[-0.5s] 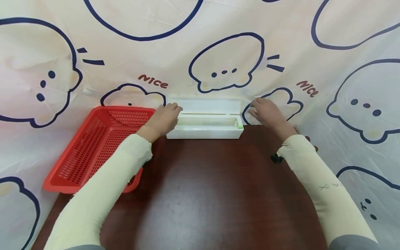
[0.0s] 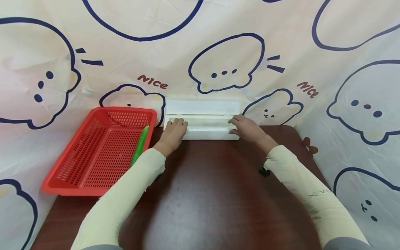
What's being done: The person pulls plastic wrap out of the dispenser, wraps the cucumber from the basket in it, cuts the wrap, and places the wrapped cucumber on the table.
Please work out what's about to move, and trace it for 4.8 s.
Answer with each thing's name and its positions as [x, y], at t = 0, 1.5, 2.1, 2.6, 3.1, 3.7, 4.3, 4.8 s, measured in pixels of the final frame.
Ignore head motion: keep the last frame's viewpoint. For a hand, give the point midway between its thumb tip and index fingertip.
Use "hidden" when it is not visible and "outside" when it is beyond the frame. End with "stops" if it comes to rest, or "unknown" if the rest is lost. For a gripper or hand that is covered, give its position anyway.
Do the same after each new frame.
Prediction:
clear plastic wrap sheet: [204, 124] [206, 122] [206, 120] [206, 119] [206, 119] [206, 118] stops
left hand: [178, 130] [174, 124] [175, 119] [175, 118] [174, 116] [175, 117] [174, 114] [174, 112]
right hand: [226, 127] [228, 124] [229, 119] [230, 118] [230, 117] [232, 116] [233, 114] [235, 113]

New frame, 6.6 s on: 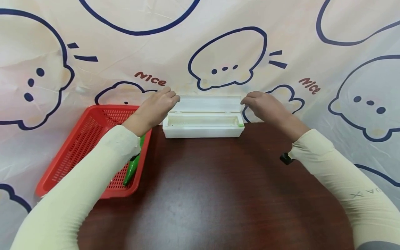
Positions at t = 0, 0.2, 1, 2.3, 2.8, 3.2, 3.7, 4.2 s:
clear plastic wrap sheet: [207, 110] [207, 110] [207, 108] [208, 107] [208, 106] [208, 106] [209, 110] [210, 132]
left hand: [172, 103] [172, 103] [170, 100] [168, 97] [168, 95] [168, 95] [167, 104] [169, 141]
right hand: [241, 106] [241, 106] [243, 102] [247, 100] [249, 97] [250, 98] [255, 106] [258, 140]

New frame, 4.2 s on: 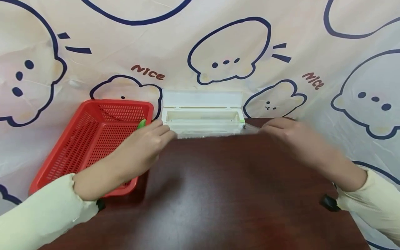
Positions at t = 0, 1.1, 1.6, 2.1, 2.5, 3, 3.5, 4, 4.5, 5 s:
clear plastic wrap sheet: [211, 130] [206, 158] [205, 157] stops
left hand: [168, 140] [168, 189] [169, 189] [170, 189] [172, 188] [170, 188] [169, 187] [170, 185] [170, 182] [169, 186]
right hand: [261, 138] [243, 183] [238, 185] [237, 186] [237, 185] [236, 184] [235, 183] stops

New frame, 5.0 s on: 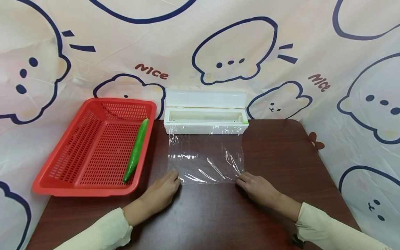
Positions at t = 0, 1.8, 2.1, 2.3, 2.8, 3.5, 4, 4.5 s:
green cucumber: [137, 151] hidden [137, 149] [135, 147] [129, 136] [141, 124] [164, 124] [189, 127]

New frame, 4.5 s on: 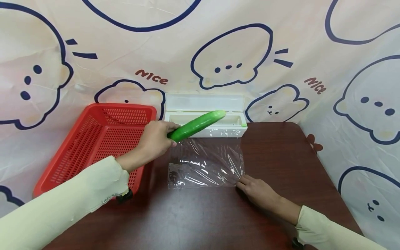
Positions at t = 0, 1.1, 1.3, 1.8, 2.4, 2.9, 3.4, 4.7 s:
green cucumber: [189, 130] [215, 155] [215, 161] [213, 166] [212, 169] stops
left hand: [174, 135] [203, 155] [203, 161] [200, 168] [198, 170] [196, 171] [196, 172] [197, 168]

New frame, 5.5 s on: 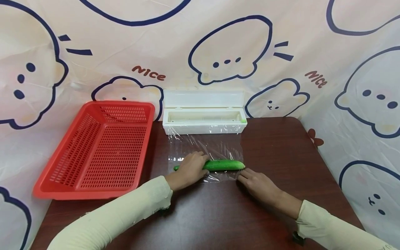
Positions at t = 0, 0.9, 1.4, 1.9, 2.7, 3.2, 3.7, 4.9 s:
left hand: [204, 168] [205, 175] [184, 182] [181, 178] [181, 167] [179, 163] [183, 164] [186, 164]
right hand: [237, 179] [235, 172] [234, 168] [233, 167] [235, 166] [234, 163] stops

